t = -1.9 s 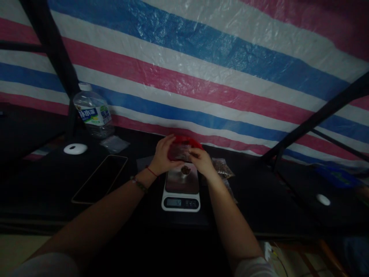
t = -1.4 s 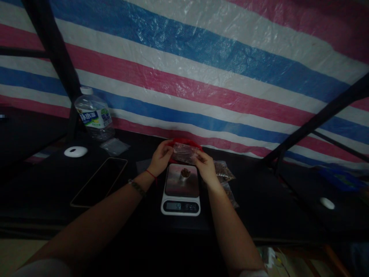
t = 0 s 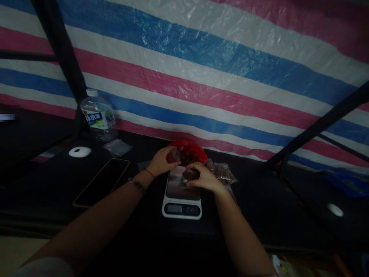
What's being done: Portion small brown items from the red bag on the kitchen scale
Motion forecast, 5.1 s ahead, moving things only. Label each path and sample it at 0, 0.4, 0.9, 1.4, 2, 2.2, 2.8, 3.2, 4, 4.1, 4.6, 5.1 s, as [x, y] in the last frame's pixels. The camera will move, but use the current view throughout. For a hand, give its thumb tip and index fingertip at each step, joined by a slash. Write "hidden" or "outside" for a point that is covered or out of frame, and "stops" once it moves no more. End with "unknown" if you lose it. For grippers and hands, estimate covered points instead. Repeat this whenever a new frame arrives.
small clear zip bag: [175, 156] [180, 162] [182, 165] [184, 168] [175, 158] [166, 152] [163, 149] [164, 155] [165, 152] [165, 151] [164, 150] [167, 152]
small clear measuring cup: [188, 177] [194, 164] [193, 164] [192, 163] [194, 164] [188, 173] [184, 179] stops
left hand: [179, 163]/[177, 149] [183, 171]/[185, 154] [188, 174]/[187, 156] [190, 176]/[190, 158] [180, 160]/[179, 149] [172, 151]/[167, 142] [169, 150]/[166, 142] [167, 158]/[173, 151] [168, 151]/[172, 146] [167, 152]/[171, 148] [169, 152]/[167, 141] [168, 154]/[170, 142]
right hand: [188, 185]/[186, 170] [193, 170]/[194, 159] [191, 171]/[195, 159] [192, 169]/[196, 152] [192, 170]/[191, 157] [185, 181]/[184, 168] [195, 162]/[191, 159] [199, 162]/[200, 154] [202, 151]/[197, 145] [203, 152]/[197, 148] [189, 156]/[183, 155] [177, 158]/[174, 156]

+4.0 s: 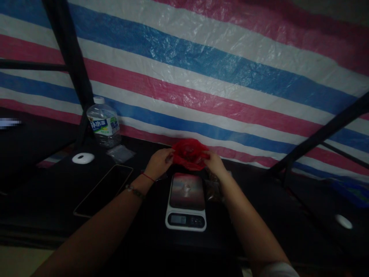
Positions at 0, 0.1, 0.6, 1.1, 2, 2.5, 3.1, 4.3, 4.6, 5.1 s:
small clear zip bag: [169, 158] [169, 158] [167, 157] [170, 159] [178, 177] [182, 177] [176, 163] stops
left hand: [171, 158]/[175, 152] [171, 159]/[175, 155] [172, 159]/[171, 148] [171, 160]/[174, 148] [181, 184]/[187, 173] [185, 180]/[184, 173] [182, 167]/[180, 157] [178, 163]/[176, 153] [179, 163]/[177, 153] [180, 166]/[179, 154]
right hand: [205, 158]/[200, 152] [206, 159]/[200, 155] [192, 163]/[186, 162] [180, 165]/[177, 162] [179, 165]/[176, 163] [186, 164]/[182, 164] [182, 158]/[178, 159] [185, 168]/[182, 168] [186, 168]/[182, 167] [188, 162]/[184, 161]

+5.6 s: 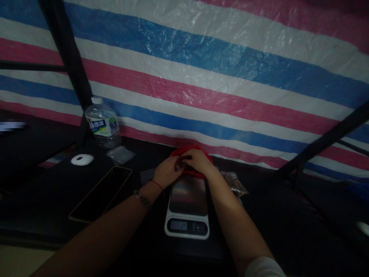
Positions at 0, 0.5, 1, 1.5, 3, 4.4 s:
left hand: [183, 167]/[183, 161] [184, 168]/[184, 161] [184, 167]/[184, 160] [181, 163]/[180, 154] [180, 162]/[178, 153] [181, 164]/[180, 155]
right hand: [183, 161]/[179, 159] [184, 160]/[181, 157] [182, 153]/[180, 155] [194, 151]/[186, 148] [191, 171]/[188, 171] [189, 165]/[185, 165]

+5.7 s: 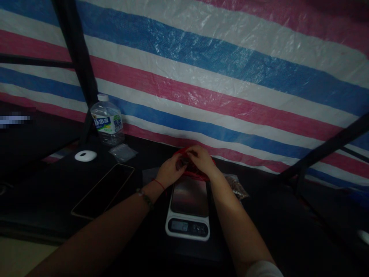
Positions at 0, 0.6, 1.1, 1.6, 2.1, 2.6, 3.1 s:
small clear measuring cup: hidden hidden [194, 160] [191, 186] stops
left hand: [185, 166]/[185, 156] [182, 162]/[182, 152] [182, 162]/[177, 151] [183, 163]/[179, 150] [184, 167]/[186, 152] [183, 169]/[187, 151] [187, 175]/[189, 161]
right hand: [190, 153]/[184, 152] [184, 160]/[180, 151] [193, 166]/[193, 157] [194, 187]/[193, 168] [183, 163]/[181, 171] [187, 166]/[179, 168] [187, 169]/[184, 168]

